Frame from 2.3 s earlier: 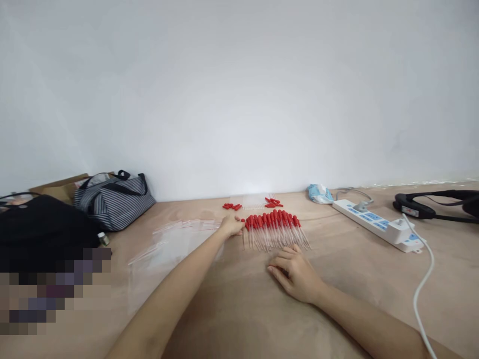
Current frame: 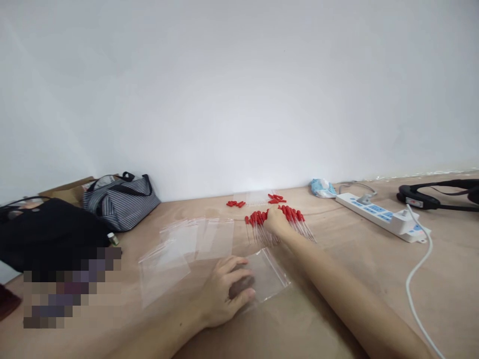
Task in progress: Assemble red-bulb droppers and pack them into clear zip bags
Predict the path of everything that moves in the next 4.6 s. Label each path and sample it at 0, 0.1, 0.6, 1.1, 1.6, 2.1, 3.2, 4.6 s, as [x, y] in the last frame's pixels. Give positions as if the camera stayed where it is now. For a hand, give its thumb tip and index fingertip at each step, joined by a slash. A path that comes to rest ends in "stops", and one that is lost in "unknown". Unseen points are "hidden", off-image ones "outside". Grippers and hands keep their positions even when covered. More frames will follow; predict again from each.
clear zip bag: [258, 279] [258, 279] [262, 279] [260, 279] [263, 278] [263, 276] [261, 267] [266, 268]
red-bulb dropper: hidden hidden [295, 242] [281, 257] [274, 278] [266, 277] [265, 271] [267, 275]
left hand: [254, 297]/[256, 279] [251, 295]/[254, 276] [253, 298]/[258, 273] [253, 297]/[258, 265] [256, 296]/[264, 270] [257, 295]/[266, 273] [245, 290]/[254, 272] [241, 290]/[253, 275]

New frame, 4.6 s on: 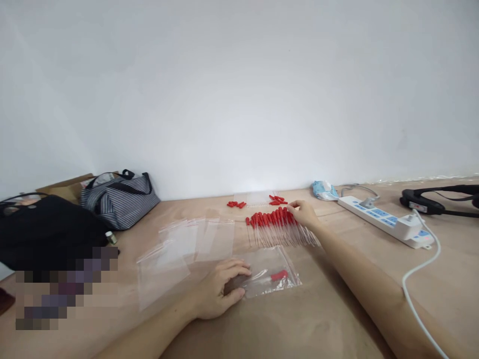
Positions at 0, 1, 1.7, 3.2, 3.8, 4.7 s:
red-bulb dropper: [295, 220] [293, 250] [273, 270] [268, 276] stops
red-bulb dropper: hidden hidden hidden [289, 218] [301, 246] [267, 271]
left hand: [242, 294]/[254, 279] [242, 294]/[252, 265] [243, 294]/[254, 269] [246, 297]/[256, 277] [245, 289]/[254, 268] [247, 291]/[249, 278]
right hand: [288, 207]/[288, 209] [305, 234]/[305, 239] [285, 263]/[288, 263] [290, 201]/[291, 207] [310, 225]/[312, 233] [290, 230]/[293, 237]

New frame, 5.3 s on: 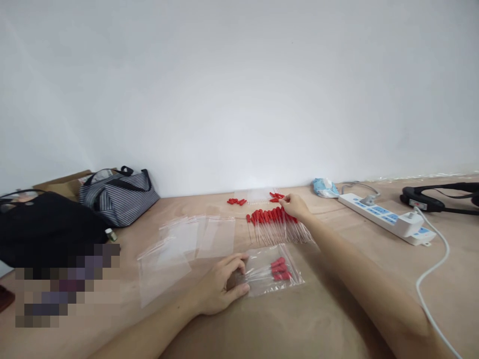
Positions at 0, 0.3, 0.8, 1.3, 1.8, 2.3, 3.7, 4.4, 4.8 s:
clear zip bag: [271, 270] [272, 270] [273, 270] [270, 270] [272, 270] [273, 272] [270, 272] [261, 286] [243, 292]
red-bulb dropper: [287, 213] [303, 220] [294, 242] [269, 261] [267, 265] [267, 265] hidden hidden hidden
red-bulb dropper: hidden hidden hidden hidden hidden [284, 220] [267, 260] hidden hidden
left hand: [247, 288]/[245, 281] [248, 287]/[252, 271] [246, 287]/[251, 262] [247, 288]/[252, 260] [250, 288]/[256, 268] [250, 286]/[257, 271] [248, 284]/[253, 258] [256, 270]/[257, 244] [249, 271]/[249, 259]
right hand: [281, 200]/[283, 204] [309, 201]/[312, 204] [303, 225]/[309, 231] [281, 252]/[285, 252] [285, 236]/[288, 243] [277, 207]/[277, 209] [280, 253]/[283, 254] [274, 253]/[278, 252] [276, 255]/[277, 255]

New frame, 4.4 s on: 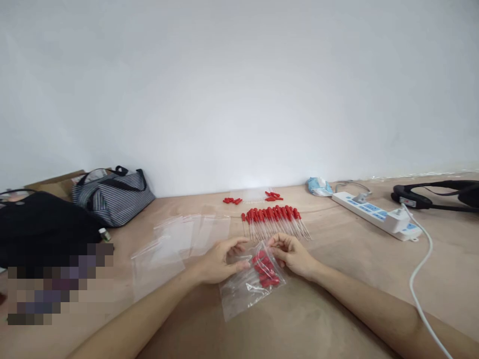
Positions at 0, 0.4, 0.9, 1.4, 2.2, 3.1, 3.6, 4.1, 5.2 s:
clear zip bag: [251, 281] [232, 287] [219, 233] [220, 229] stops
red-bulb dropper: hidden hidden hidden hidden hidden [287, 222] [288, 249] [264, 273] [261, 277]
left hand: [249, 268]/[251, 242] [242, 268]/[242, 257] [213, 218]/[209, 214] [211, 217]/[208, 215] [249, 271]/[255, 262] [237, 301]/[257, 284] [244, 295]/[256, 275] [244, 296]/[252, 266] [241, 300]/[250, 279]
right hand: [267, 251]/[271, 250] [269, 252]/[270, 253] [269, 253]/[270, 253] [268, 255]/[269, 254] [277, 238]/[277, 239] [286, 202]/[288, 206] [295, 227]/[297, 231] [276, 267]/[281, 262] [271, 281]/[274, 276]

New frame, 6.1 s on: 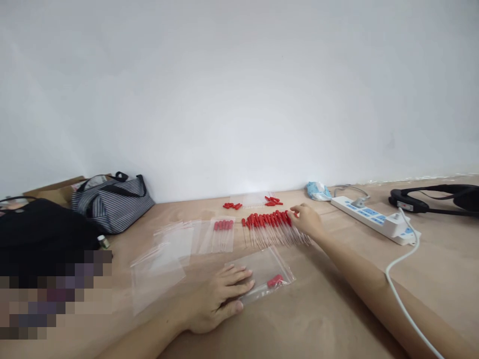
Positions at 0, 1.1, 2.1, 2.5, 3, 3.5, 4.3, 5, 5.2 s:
red-bulb dropper: [296, 225] [286, 253] [263, 282] stops
red-bulb dropper: hidden hidden [283, 220] [299, 216] [280, 252] [262, 274] [263, 278] stops
red-bulb dropper: hidden hidden hidden hidden hidden hidden [288, 224] [276, 253] [264, 266]
left hand: [243, 308]/[259, 287] [240, 300]/[249, 274] [243, 299]/[254, 281] [241, 300]/[253, 275] [239, 299]/[248, 267] [240, 299]/[248, 268] [241, 298]/[252, 281] [241, 299]/[251, 271] [241, 299]/[251, 270]
right hand: [290, 213]/[289, 212] [295, 230]/[300, 234] [276, 210]/[277, 211] [297, 197]/[297, 201] [288, 235]/[291, 242] [271, 263]/[282, 272] [281, 210]/[283, 213] [288, 234]/[292, 240] [276, 255]/[281, 256]

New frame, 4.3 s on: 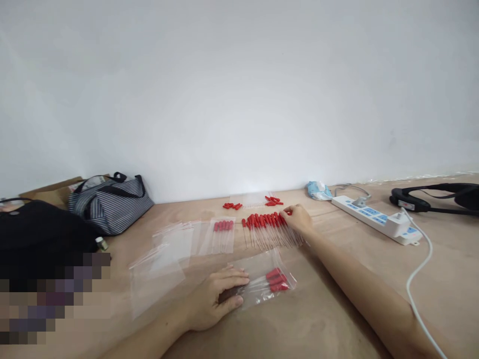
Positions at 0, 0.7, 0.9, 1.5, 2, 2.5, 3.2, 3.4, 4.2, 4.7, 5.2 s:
clear zip bag: [262, 278] [260, 279] [258, 279] [264, 278] [264, 278] [263, 278] [263, 283] [263, 281] [264, 282] [263, 285] [248, 285]
red-bulb dropper: [289, 224] [277, 254] [264, 268] [261, 275] [261, 275] [261, 275] [261, 275] [261, 275] hidden hidden hidden
red-bulb dropper: hidden hidden hidden hidden [266, 229] [289, 228] [273, 259] [268, 266] hidden hidden hidden
left hand: [242, 301]/[253, 283] [242, 301]/[252, 273] [242, 302]/[251, 272] [242, 302]/[253, 282] [242, 303]/[247, 286] [242, 302]/[251, 282] [242, 306]/[251, 272] [242, 307]/[250, 275] [242, 304]/[254, 281] [247, 289]/[253, 268] [259, 275]/[255, 265]
right hand: [282, 210]/[284, 213] [289, 235]/[293, 241] [277, 256]/[281, 257] [280, 250]/[284, 253] [258, 220]/[263, 224] [290, 204]/[293, 208] [286, 247]/[288, 247] [278, 263]/[282, 258] [288, 284]/[275, 262] [281, 276]/[282, 264] [277, 267]/[281, 264]

